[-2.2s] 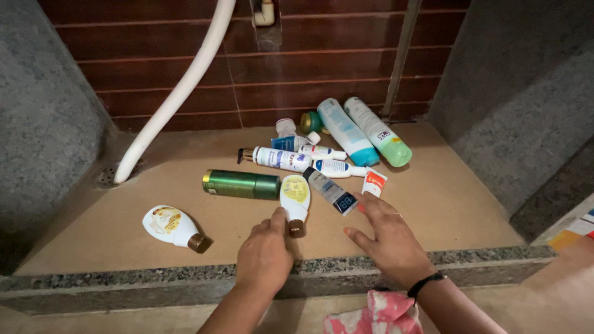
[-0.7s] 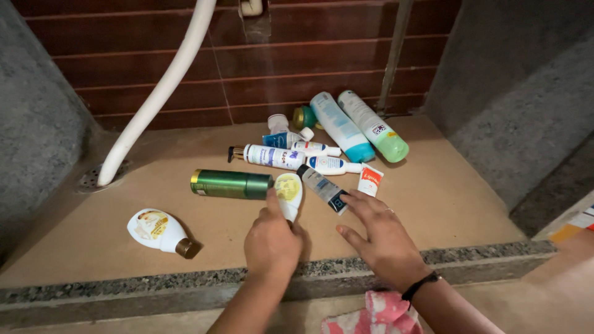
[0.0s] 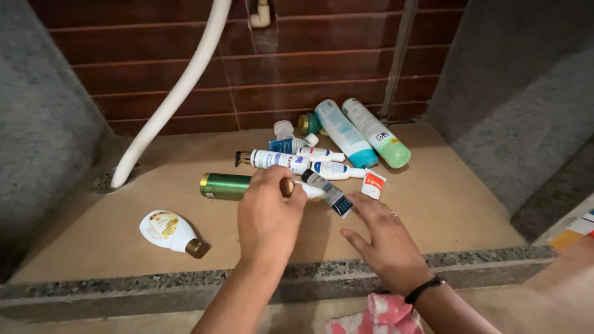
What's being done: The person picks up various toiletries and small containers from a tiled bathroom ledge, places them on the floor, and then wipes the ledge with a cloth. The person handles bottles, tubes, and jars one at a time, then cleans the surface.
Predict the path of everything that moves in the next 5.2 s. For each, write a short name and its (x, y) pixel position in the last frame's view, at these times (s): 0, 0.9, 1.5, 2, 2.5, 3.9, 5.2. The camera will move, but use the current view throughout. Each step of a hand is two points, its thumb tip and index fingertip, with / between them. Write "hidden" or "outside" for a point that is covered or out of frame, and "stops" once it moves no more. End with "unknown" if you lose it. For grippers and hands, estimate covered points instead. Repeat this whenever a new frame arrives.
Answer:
white lotion bottle with yellow label and brown cap: (303, 190) (413, 208) outside outside outside outside outside
left hand: (297, 187)/(289, 178) (446, 203)/(430, 159) outside outside outside outside (338, 206)/(346, 191)
right hand: (345, 232)/(350, 196) (408, 245)/(414, 223) outside outside outside outside (366, 237)/(377, 205)

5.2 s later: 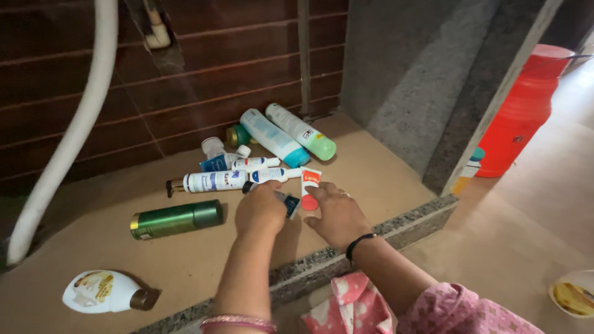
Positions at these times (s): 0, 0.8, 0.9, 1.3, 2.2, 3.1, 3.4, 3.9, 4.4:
red and white tube: (310, 188) (310, 176) (311, 179) (315, 192) (474, 205) outside outside outside outside
left hand: (273, 200)/(278, 184) (313, 181)/(301, 169) (311, 186)/(304, 179) (320, 192)/(304, 182) (478, 211)/(459, 211) outside outside outside outside
right hand: (306, 221)/(310, 189) (302, 206)/(304, 183) (301, 211)/(303, 186) (329, 198)/(325, 178) (478, 230)/(489, 190) outside outside outside outside

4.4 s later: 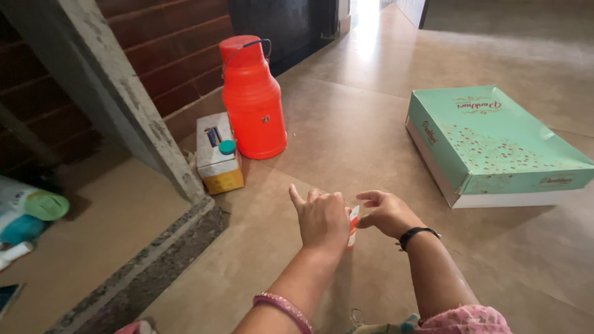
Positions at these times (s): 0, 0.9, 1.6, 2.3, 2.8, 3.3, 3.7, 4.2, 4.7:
grey and navy tube with black cap: (6, 297) (6, 297) (6, 297) outside outside (115, 253) (216, 250) (259, 230) (285, 230)
left hand: (348, 210)/(340, 211) (60, 243)/(53, 246) outside outside (21, 274)/(28, 274) (93, 239)/(87, 239) (196, 235)/(193, 237) (240, 215)/(245, 218) (271, 218)/(273, 219)
right hand: (359, 224)/(361, 198) (122, 250)/(106, 203) outside (1, 293)/outside (14, 276)/(22, 271) (100, 230)/(107, 224) (225, 227)/(226, 218) (275, 222)/(276, 206) (288, 215)/(287, 201)

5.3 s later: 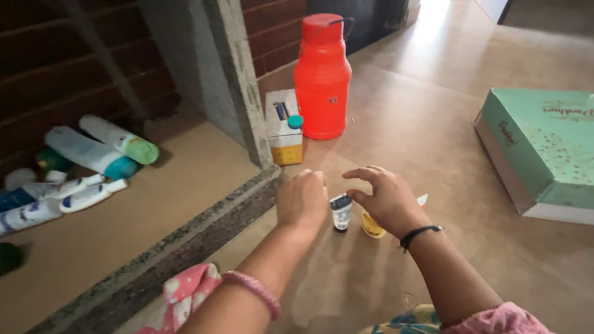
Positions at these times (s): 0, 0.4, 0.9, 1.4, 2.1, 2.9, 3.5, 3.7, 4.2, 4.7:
green spray can: (9, 258) (9, 258) (9, 258) outside (39, 181) (265, 160) (302, 198) (299, 212) (307, 215) (344, 221)
left hand: (319, 181)/(321, 184) (178, 179)/(187, 181) (42, 210)/(61, 193) (7, 234)/(12, 220) (30, 169)/(16, 144) (255, 186)/(235, 132) (306, 203)/(288, 183) (305, 219)/(284, 195) (318, 222)/(295, 198) (358, 223)/(333, 201)
right hand: (349, 193)/(345, 175) (256, 185)/(248, 161) (117, 215)/(101, 189) (74, 239)/(54, 213) (78, 207)/(60, 161) (260, 191)/(266, 145) (329, 207)/(327, 174) (331, 209)/(331, 177) (334, 209)/(333, 181) (362, 204)/(354, 181)

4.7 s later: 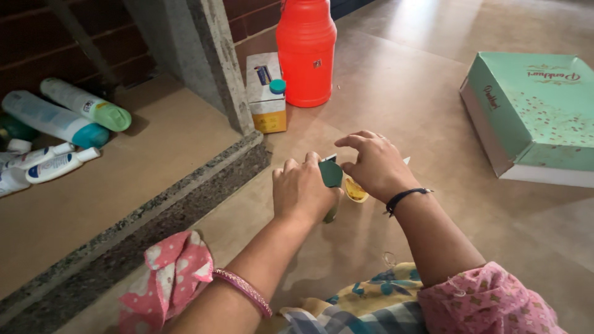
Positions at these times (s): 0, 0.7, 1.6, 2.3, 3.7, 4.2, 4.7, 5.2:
green spray can: (329, 186) (322, 199) stops
white lotion bottle with gold label and brown cap: outside outside outside outside (11, 136) (154, 160) (276, 160) (478, 166)
left hand: (342, 186)/(318, 166) (314, 194)/(306, 149) outside outside (62, 172)/(40, 132) (172, 164)/(166, 124) (278, 146)/(283, 115) (473, 155)/(460, 138)
right hand: (346, 166)/(339, 145) (358, 156)/(342, 139) (24, 212)/outside outside (102, 161)/(79, 91) (196, 184)/(172, 118) (283, 184)/(289, 109) (431, 179)/(456, 127)

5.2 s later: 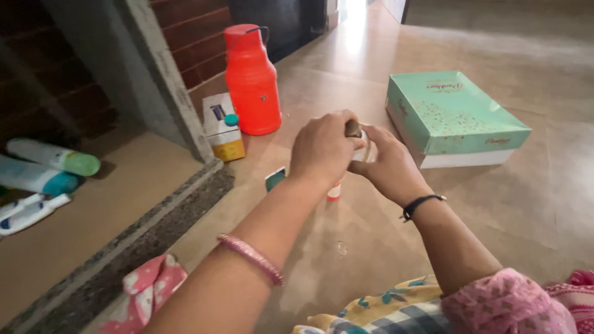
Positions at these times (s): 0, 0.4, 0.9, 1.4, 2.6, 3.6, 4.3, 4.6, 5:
white lotion bottle with gold label and brown cap: (359, 146) (387, 185) (373, 197) (366, 194) (366, 194) hidden hidden hidden hidden
small white bottle with blue logo: (32, 214) (32, 214) (32, 214) (32, 214) (32, 214) (32, 214) (47, 207) (45, 208) (50, 211)
left hand: (362, 142)/(354, 132) (380, 162)/(377, 160) (367, 183)/(367, 179) (349, 171)/(354, 161) (62, 239)/(40, 212) (44, 220)/(24, 202) (52, 244)/(19, 201) (55, 243)/(12, 205) (49, 235)/(24, 216)
right hand: (346, 165)/(356, 127) (372, 190)/(384, 163) (370, 201)/(373, 176) (368, 200)/(376, 169) (88, 213)/(37, 138) (31, 234)/(34, 200) (24, 223)/(35, 186) (41, 222)/(44, 189) (49, 225)/(47, 197)

